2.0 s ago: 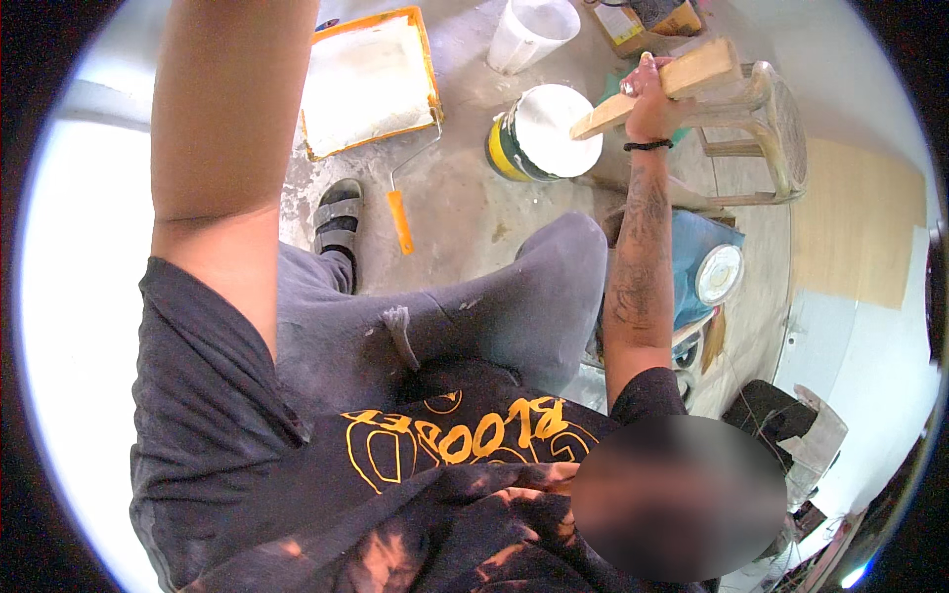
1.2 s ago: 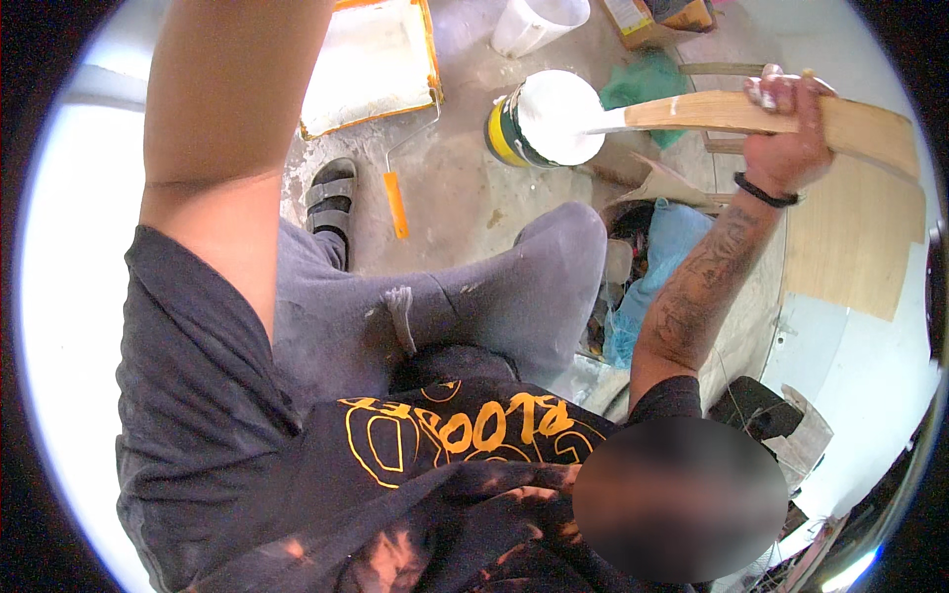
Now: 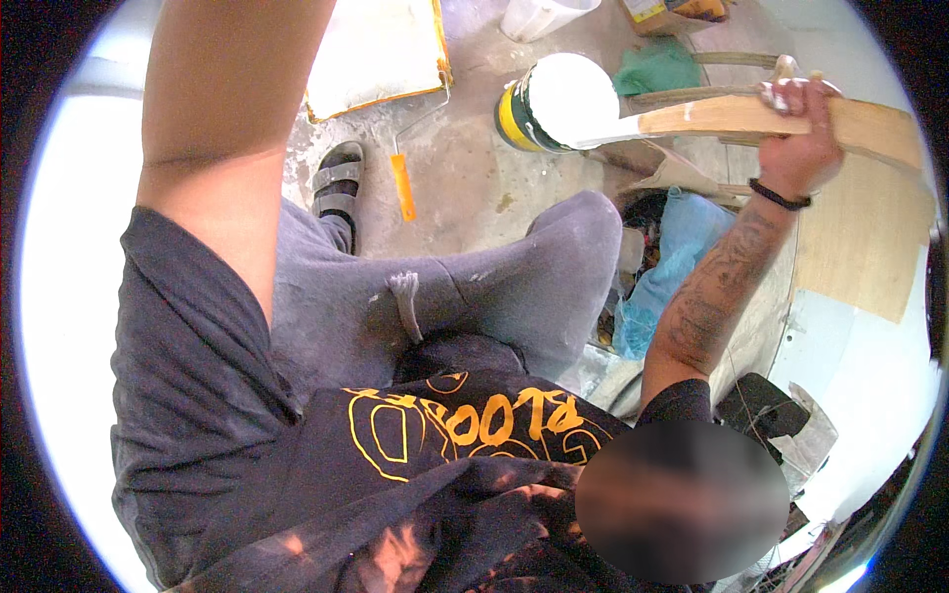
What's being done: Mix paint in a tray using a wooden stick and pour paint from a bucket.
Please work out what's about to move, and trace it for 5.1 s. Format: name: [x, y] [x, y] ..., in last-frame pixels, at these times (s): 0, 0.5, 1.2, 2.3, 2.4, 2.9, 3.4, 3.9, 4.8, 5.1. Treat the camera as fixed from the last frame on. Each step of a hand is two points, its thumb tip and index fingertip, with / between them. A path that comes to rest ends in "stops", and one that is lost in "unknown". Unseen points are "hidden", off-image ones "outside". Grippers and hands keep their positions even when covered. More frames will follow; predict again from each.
wooden stirring stick: [712, 116] [615, 107] [661, 109] [676, 95] [685, 86] [691, 83] [679, 92] [665, 86] [654, 95] [689, 108]
left hand: [644, 19]/outside [588, 4]/outside [522, 28]/outside [419, 289]/[473, 238] [427, 299]/[476, 249] [409, 237]/[433, 184] [408, 219]/[437, 174] [404, 237]/[435, 190] [433, 240]/[476, 188] outside
right hand: [811, 93]/[813, 86] [655, 70]/[670, 74] [723, 78]/[731, 79] [689, 51]/[694, 55] [708, 47]/[710, 51] [720, 44]/[713, 50] [709, 60]/[711, 60] [701, 57]/[703, 63] [685, 60]/[687, 66] [730, 79]/[730, 82]

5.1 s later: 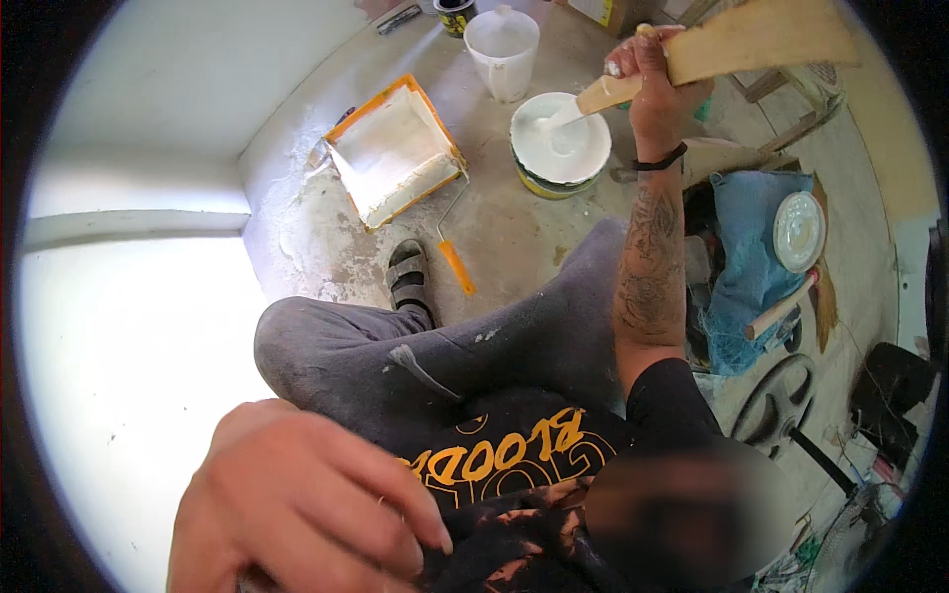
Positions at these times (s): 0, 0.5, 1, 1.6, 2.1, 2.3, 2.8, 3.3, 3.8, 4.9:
wooden stirring stick: [615, 89] [606, 88] [599, 101] [582, 110] [573, 102] [593, 102] [579, 111] [581, 106] [595, 89] [632, 80]
left hand: outside outside outside outside [372, 491]/[364, 479] [449, 321]/[443, 299] [440, 326]/[435, 300] [441, 343]/[440, 315] [444, 336]/[453, 285] [442, 336]/[450, 277]
right hand: [629, 33]/[635, 35] [614, 43]/[626, 42] [604, 52]/[611, 59] [575, 52]/[581, 65] [565, 45]/[576, 47] [595, 54]/[606, 57] [580, 47]/[588, 60] [579, 41]/[586, 58] [605, 34]/[608, 53] outside/[678, 6]

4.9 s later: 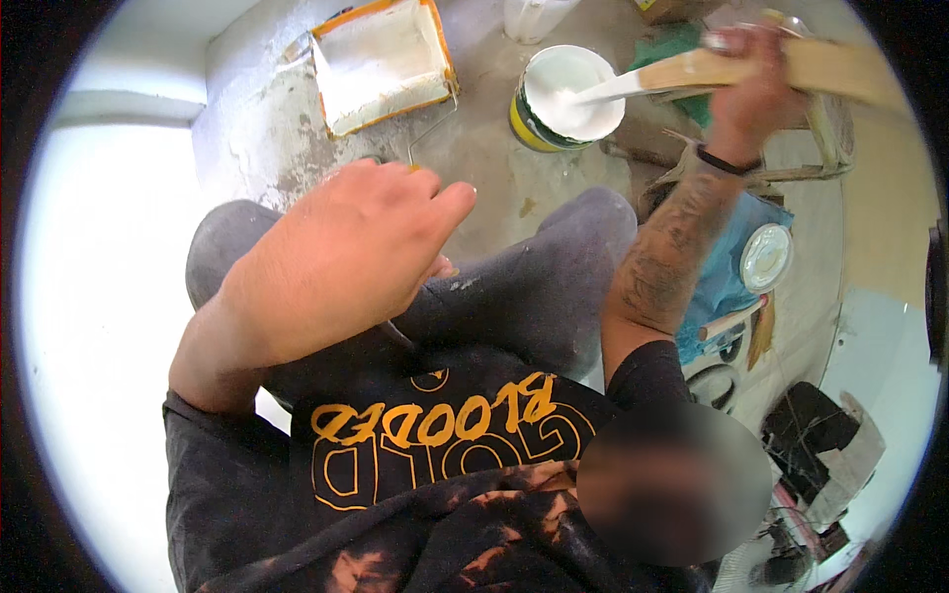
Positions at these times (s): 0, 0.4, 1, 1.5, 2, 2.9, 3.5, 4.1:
wooden stirring stick: [690, 70] [746, 65] [720, 63] [721, 90] [684, 135] [724, 191] [746, 186] [743, 212]
left hand: [426, 269]/[451, 202] [437, 263]/[462, 198] [434, 262]/[444, 206] [430, 258]/[442, 198] [437, 260]/[461, 190] [441, 262]/[468, 196] [438, 261]/[458, 199] [446, 256]/[471, 193]

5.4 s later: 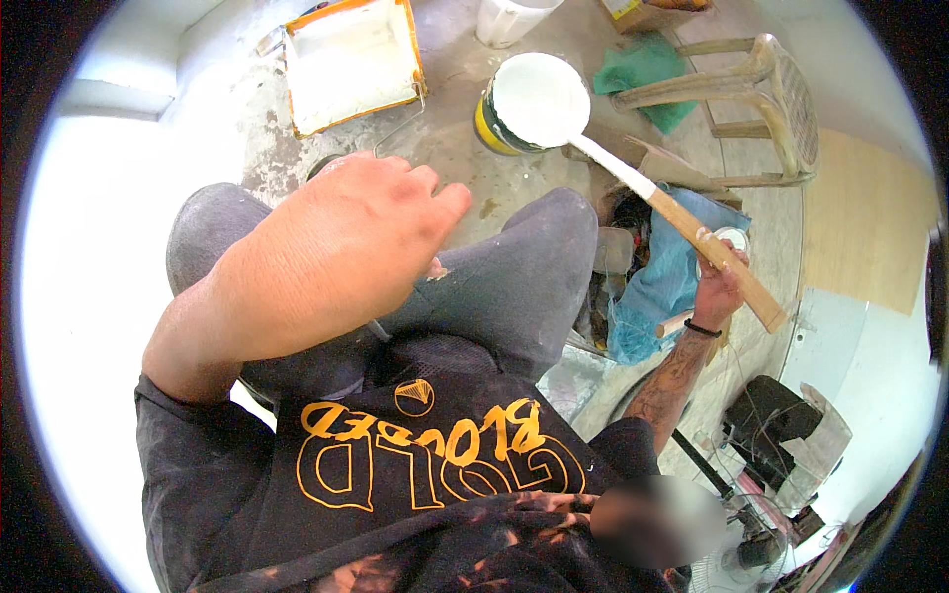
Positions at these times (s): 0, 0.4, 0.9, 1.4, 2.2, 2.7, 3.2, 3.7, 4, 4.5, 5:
wooden stirring stick: [676, 216] [697, 236] [713, 185] [666, 31] [192, 95] [269, 85] [282, 92] stops
green and yellow paint bucket: [532, 104] [532, 104] [532, 104] [532, 104] [532, 104] [532, 104] [532, 104] [531, 141] [539, 133] [545, 122] [529, 78]
left hand: [415, 267]/[445, 202] [424, 266]/[459, 203] [387, 253]/[396, 195] [224, 155]/[233, 125] [173, 124]/[181, 111] [238, 102]/[241, 95] [274, 137]/[273, 133] [454, 141]/[462, 97] [508, 159]/[482, 98] [497, 137]/[471, 79] [466, 106]/[399, 39]
right hand: [730, 269]/[738, 249] [753, 304]/[763, 283] [793, 262]/[789, 235] [795, 79]/[777, 49] [182, 130]/[173, 112] [387, 154]/[376, 132] [516, 200]/[511, 190] [569, 150]/[580, 136] [567, 113]/[561, 102] [553, 97]/[543, 90] [513, 58]/[503, 52]

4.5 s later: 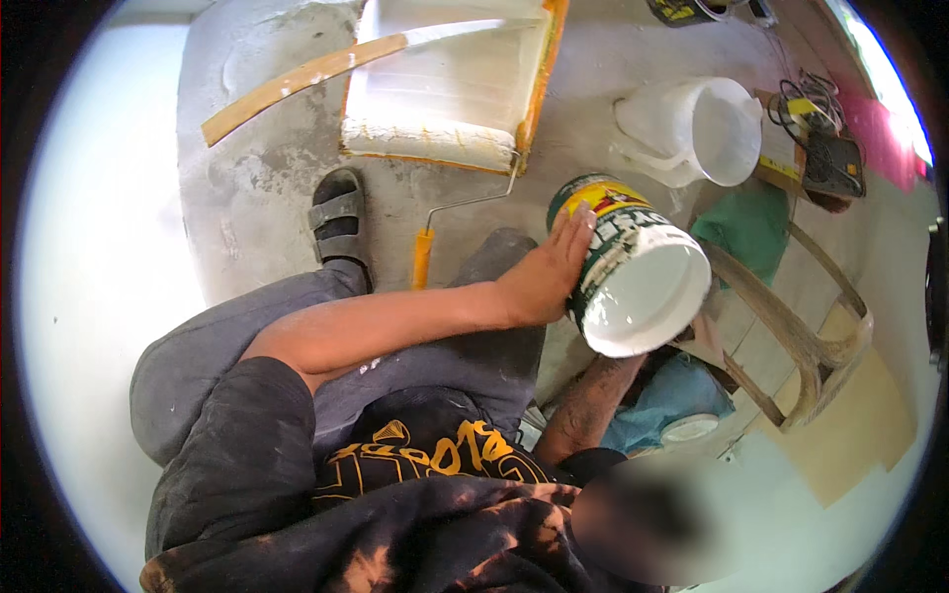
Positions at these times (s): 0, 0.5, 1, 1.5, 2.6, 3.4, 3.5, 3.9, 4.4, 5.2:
green and yellow paint bucket: [629, 267] [648, 253] [653, 148] [649, 118] [637, 113] [643, 128] [644, 133] [625, 153] [617, 168] [642, 353]
left hand: [576, 285]/[591, 216] [569, 334]/[548, 183] [578, 231]/[504, 110] [600, 211]/[513, 111] [602, 235]/[516, 136] [603, 240]/[531, 144] [600, 241]/[531, 144] [581, 227]/[527, 137] [581, 244]/[546, 143] [590, 364]/[643, 297]
right hand: [653, 241]/[648, 225] [649, 207]/[643, 189] [685, 113]/[673, 98] [700, 100]/[689, 90] [721, 108]/[708, 101] [738, 129]/[723, 126] [735, 136]/[722, 131] [714, 135]/[701, 122] [684, 180]/[691, 158] [654, 382]/[647, 366]

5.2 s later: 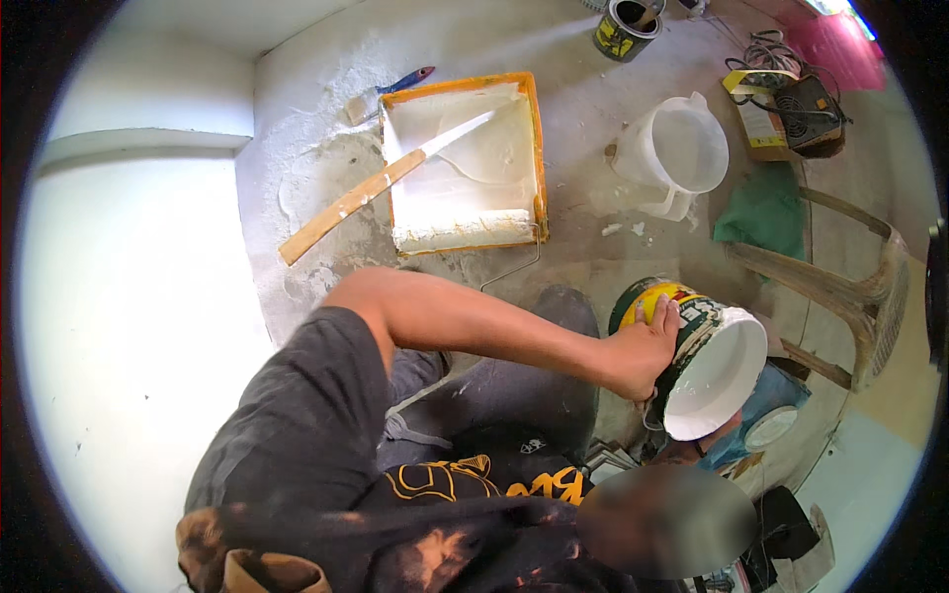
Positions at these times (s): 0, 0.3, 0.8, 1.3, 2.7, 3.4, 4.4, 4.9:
wooden stirring stick: [389, 175] [389, 175] [389, 175] [389, 175] [364, 245] [369, 252] [395, 189] [586, 153]
green and yellow paint bucket: [694, 359] [687, 341] [673, 320] stops
translucent plastic pitcher: [672, 153] [672, 153] [672, 153] [662, 151] [564, 143] [634, 120] [474, 143] [474, 143]
left hand: [639, 378]/[668, 305] [643, 363]/[670, 287] [578, 322]/[619, 281] [364, 225]/[353, 180] [350, 281]/[338, 241] [352, 300]/[335, 266] [304, 172]/[351, 167] [446, 311]/[447, 294]
right hand: [720, 385]/[710, 372] [729, 367]/[711, 361] [745, 347]/[735, 334] [710, 176]/[708, 175] [618, 123]/[628, 110] [688, 145]/[698, 130] [397, 165]/[384, 130] [574, 157]/[595, 135]

